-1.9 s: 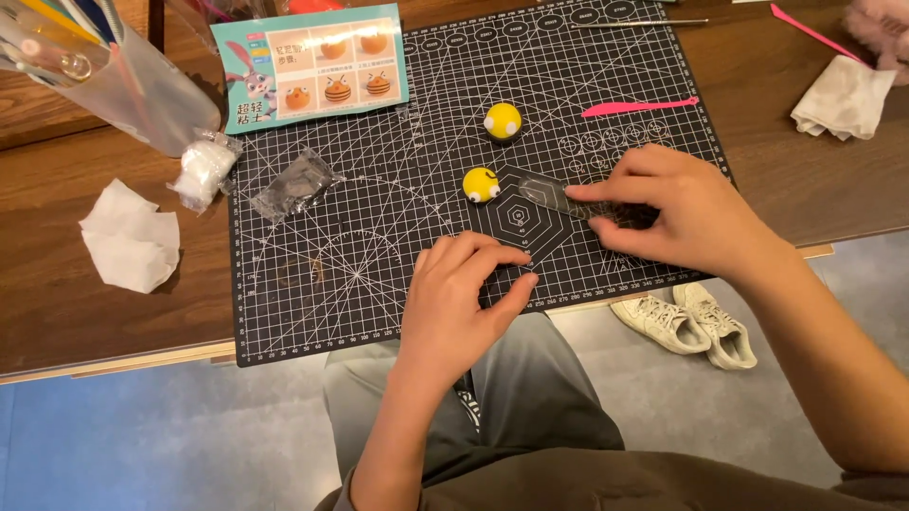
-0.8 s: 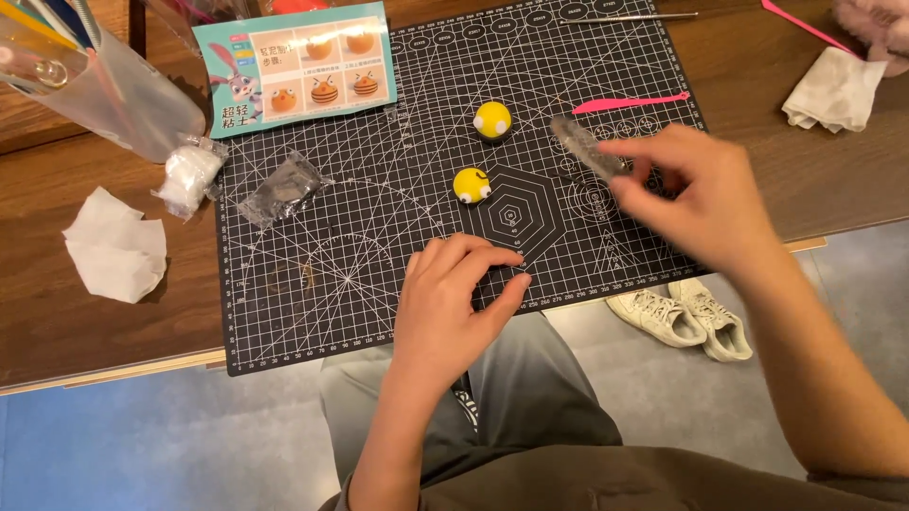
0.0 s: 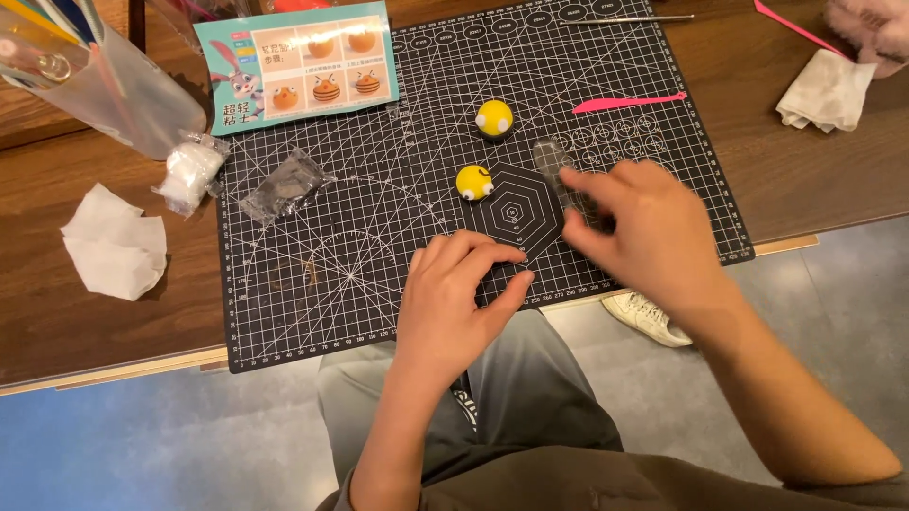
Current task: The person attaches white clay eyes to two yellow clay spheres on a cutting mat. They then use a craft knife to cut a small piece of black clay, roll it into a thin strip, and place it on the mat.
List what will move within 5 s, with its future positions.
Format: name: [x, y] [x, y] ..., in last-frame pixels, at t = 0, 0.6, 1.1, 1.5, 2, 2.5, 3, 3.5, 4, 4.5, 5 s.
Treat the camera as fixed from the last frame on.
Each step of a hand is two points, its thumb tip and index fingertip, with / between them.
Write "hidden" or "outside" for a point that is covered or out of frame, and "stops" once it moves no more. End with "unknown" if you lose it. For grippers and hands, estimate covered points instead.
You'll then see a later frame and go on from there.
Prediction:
clear plastic spatula tool: [565, 189] [557, 198] [567, 192] [576, 166] [577, 163] [551, 147] [546, 147] [598, 198] [570, 166] [585, 179] [573, 183]
right hand: [574, 209]/[565, 170] [561, 213]/[558, 187] [566, 207]/[564, 177] [566, 185]/[572, 154] [575, 179]/[572, 149] [592, 163]/[563, 148] [592, 153]/[553, 144] [650, 205]/[610, 194] [604, 201]/[573, 166] [618, 210]/[589, 176] [620, 178]/[574, 167]

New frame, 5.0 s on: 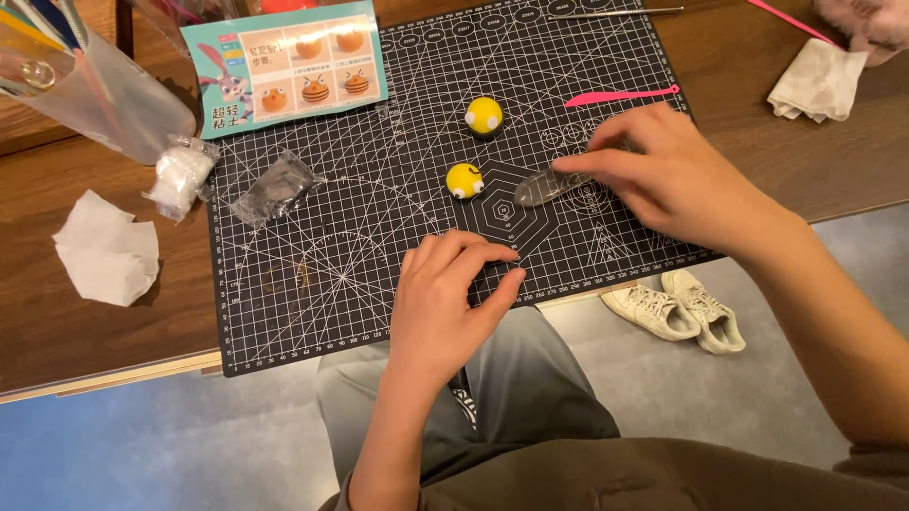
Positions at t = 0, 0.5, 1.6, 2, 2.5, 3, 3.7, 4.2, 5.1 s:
clear plastic spatula tool: [562, 180] [545, 180] [544, 181] [547, 184] [590, 219] [603, 182] [548, 177] [614, 132] hidden
pink plastic clay knife: [622, 95] [622, 95] [622, 95] [622, 95] [622, 95] [622, 95] [622, 95] [622, 95] [568, 110]
right hand: [609, 174]/[564, 164] [597, 172]/[547, 167] [595, 174]/[545, 169] [596, 177]/[550, 171] [636, 211]/[589, 203] [645, 180]/[602, 169] [600, 173]/[552, 165] [640, 143]/[606, 114] [576, 103]/[586, 97]

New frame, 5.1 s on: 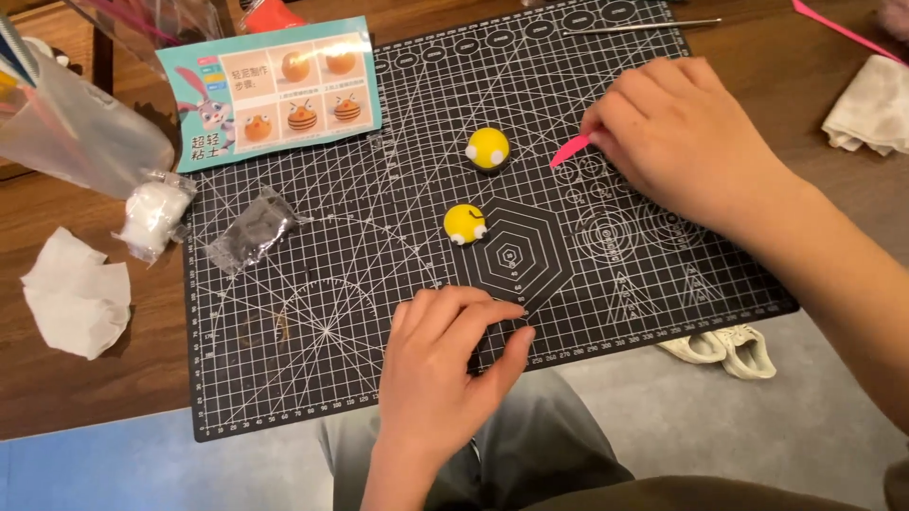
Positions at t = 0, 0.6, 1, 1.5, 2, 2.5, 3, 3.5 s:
pink plastic clay knife: [582, 142] [625, 118] [648, 262] [672, 216] [633, 213] [650, 213] [648, 214] [657, 209]
right hand: [591, 133]/[603, 128] [643, 133]/[661, 119] [660, 280]/[647, 249] [646, 238]/[648, 205] [615, 221]/[606, 213] [633, 220]/[624, 214] [633, 223]/[626, 214] [636, 223]/[625, 205]

